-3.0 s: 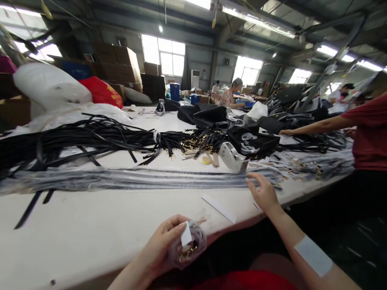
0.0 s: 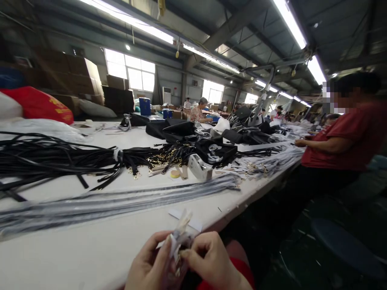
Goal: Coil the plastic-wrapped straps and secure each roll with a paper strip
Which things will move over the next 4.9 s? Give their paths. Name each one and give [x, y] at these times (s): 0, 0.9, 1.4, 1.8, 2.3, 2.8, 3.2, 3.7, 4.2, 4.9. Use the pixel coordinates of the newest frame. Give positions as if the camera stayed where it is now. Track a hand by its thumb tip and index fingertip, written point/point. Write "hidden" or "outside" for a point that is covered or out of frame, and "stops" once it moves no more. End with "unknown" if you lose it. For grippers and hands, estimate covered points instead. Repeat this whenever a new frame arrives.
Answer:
coiled plastic-wrapped strap with paper band: [178, 254] [212, 153] stops
plastic-wrapped strap with gold clasps: hidden hidden hidden hidden [123, 214] [121, 213] [123, 216] [137, 219] [151, 241] [194, 280]
left hand: [175, 243]/[176, 234] [158, 242]/[161, 238] [142, 205]/[141, 204] [131, 215]/[128, 209] [127, 217]/[125, 210] [123, 217]/[120, 213] [125, 219]/[115, 218] [143, 234]/[139, 234] [148, 220]/[157, 222] outside
right hand: [183, 249]/[192, 266] [209, 177]/[211, 174] [185, 257]/[186, 264] [179, 253]/[182, 259] [185, 257]/[187, 262] [184, 260]/[187, 266] [182, 252]/[184, 258] [176, 240]/[172, 238] outside [191, 259]/[192, 274]

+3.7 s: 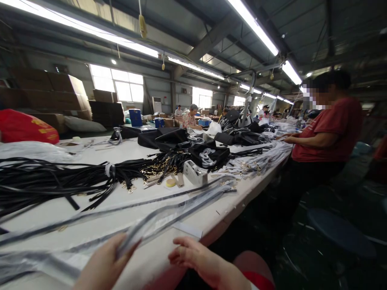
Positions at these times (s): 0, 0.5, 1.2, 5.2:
plastic-wrapped strap with gold clasps: [134, 234] [150, 255] [197, 289] [144, 274]
left hand: [142, 249]/[137, 250] [145, 233]/[154, 234] outside [137, 263]/[169, 262]
right hand: [175, 250]/[172, 249] outside [192, 267]/[194, 283] unknown

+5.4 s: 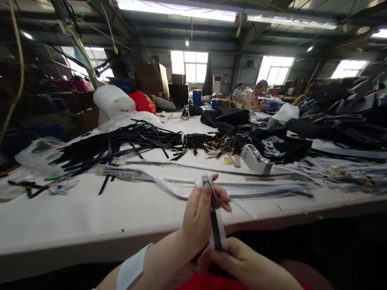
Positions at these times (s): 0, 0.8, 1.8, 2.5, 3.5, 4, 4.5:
plastic-wrapped strap with gold clasps: [211, 197] [240, 231] [241, 235] [214, 189] [230, 240] [232, 230] [244, 237]
left hand: [208, 187]/[218, 178] [236, 204]/[258, 240] [239, 211]/[253, 247] [213, 184]/[218, 173] [231, 220]/[238, 258] [236, 216]/[240, 244] [236, 207]/[238, 204]
right hand: [209, 256]/[200, 273] [233, 239]/[223, 241] [243, 245]/[233, 237] [225, 269]/[219, 267] [244, 231]/[238, 243] [246, 225]/[231, 231] [241, 235]/[237, 225]

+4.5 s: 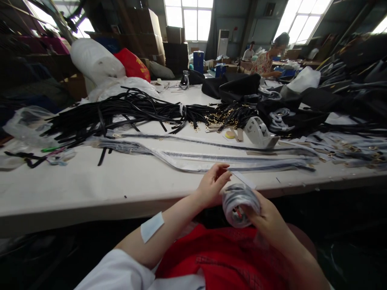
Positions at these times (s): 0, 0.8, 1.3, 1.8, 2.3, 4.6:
plastic-wrapped strap with gold clasps: [240, 205] [239, 190] [243, 191] [243, 184] [242, 218] [235, 241]
left hand: [236, 178]/[237, 175] [229, 169]/[230, 171] [245, 197]/[243, 192] [247, 188]/[241, 183] [247, 213]/[252, 202] [231, 231]/[237, 229]

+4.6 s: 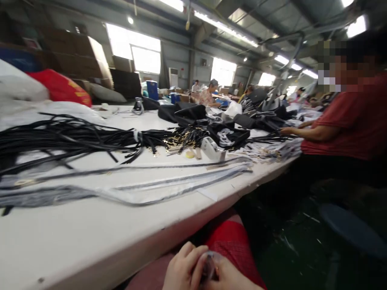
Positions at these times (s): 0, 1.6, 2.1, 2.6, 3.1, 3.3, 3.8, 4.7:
plastic-wrapped strap with gold clasps: [209, 267] [180, 189] [182, 183] [181, 184] stops
white paper strip with brown backing: [207, 194] [207, 194] hidden hidden hidden [196, 201] [198, 199] [196, 197]
left hand: [203, 256]/[208, 251] [178, 176]/[183, 179] [179, 180]/[181, 179] [179, 180]/[181, 180] [175, 175]/[179, 177] stops
right hand: [197, 285]/[194, 274] [208, 195]/[207, 193] unknown

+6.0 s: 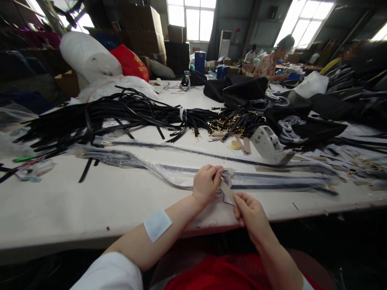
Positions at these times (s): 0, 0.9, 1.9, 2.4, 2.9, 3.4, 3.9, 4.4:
plastic-wrapped strap with gold clasps: [224, 182] [231, 186] [232, 183] [229, 198] [230, 203] [231, 203] [232, 193] [233, 202]
white paper strip with brown backing: [228, 193] [232, 199] [227, 189] [233, 187] [234, 188] [234, 185] [234, 187] [236, 193]
left hand: [222, 171]/[224, 170] [229, 180]/[231, 175] [227, 176]/[230, 173] [232, 179]/[233, 185] [233, 183]/[228, 198] [234, 188]/[236, 180] [234, 192]/[233, 174] [237, 202]/[232, 206]
right hand: [232, 193]/[232, 202] [227, 186]/[224, 188] [225, 186]/[223, 188] [239, 199]/[233, 197] [240, 190]/[238, 192] [236, 191]/[236, 184] [238, 190]/[236, 192] [237, 194]/[241, 202]

